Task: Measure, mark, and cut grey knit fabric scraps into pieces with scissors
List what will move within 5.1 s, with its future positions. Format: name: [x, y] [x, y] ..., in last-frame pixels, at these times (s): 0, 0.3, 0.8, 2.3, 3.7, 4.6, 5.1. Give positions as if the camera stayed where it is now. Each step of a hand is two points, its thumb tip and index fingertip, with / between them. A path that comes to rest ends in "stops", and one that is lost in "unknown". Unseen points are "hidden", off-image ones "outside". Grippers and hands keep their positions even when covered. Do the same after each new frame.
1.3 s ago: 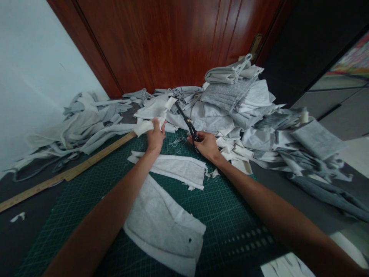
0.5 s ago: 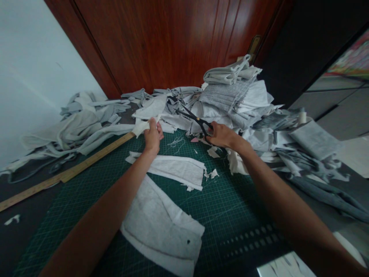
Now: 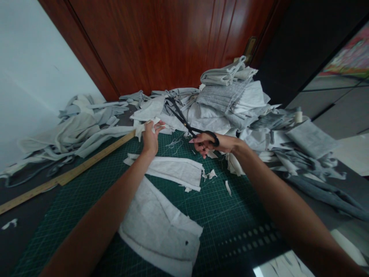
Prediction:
black tailor's scissors: [189, 127] [185, 137] [185, 138] [180, 136] stops
small off-white fabric piece: [143, 129] [143, 128] [148, 128] [151, 129] stops
left hand: [153, 119]/[155, 122] [154, 119]/[156, 121] [160, 119]/[161, 122] [165, 120]/[163, 128] stops
right hand: [193, 142]/[201, 147] [194, 150]/[202, 153] [191, 151]/[200, 153] [184, 147]/[195, 152] [184, 150]/[197, 150] stops

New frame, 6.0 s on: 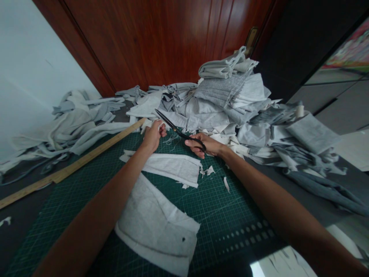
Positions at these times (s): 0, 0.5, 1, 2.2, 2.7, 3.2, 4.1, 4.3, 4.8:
black tailor's scissors: [178, 132] [200, 115] [177, 126] stops
right hand: [183, 144]/[194, 146] [196, 124]/[196, 132] [178, 146]/[187, 138] [177, 147]/[186, 138] [178, 147]/[186, 138] [178, 146]/[186, 138] stops

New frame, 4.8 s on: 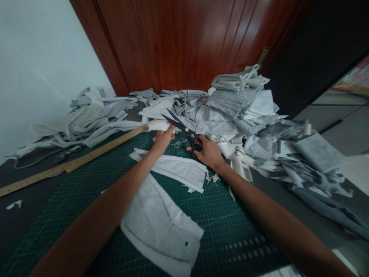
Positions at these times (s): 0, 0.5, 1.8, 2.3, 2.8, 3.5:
right hand: [188, 148]/[196, 143] [189, 148]/[196, 143] [190, 147]/[196, 144] [192, 148]/[196, 143] [196, 147]/[197, 142] [190, 146]/[196, 143]

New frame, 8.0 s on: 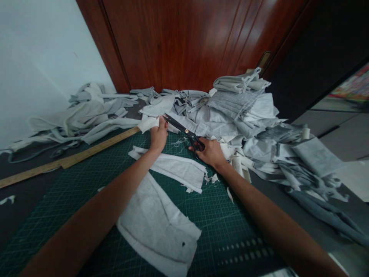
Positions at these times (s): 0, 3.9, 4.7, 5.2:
left hand: [163, 113]/[166, 125] [161, 116]/[160, 127] [159, 117]/[156, 126] [158, 116]/[157, 125]

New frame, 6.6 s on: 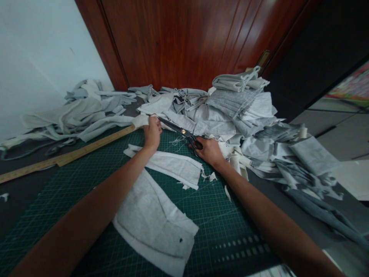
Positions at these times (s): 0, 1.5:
left hand: [157, 113]/[155, 123] [157, 111]/[163, 115]

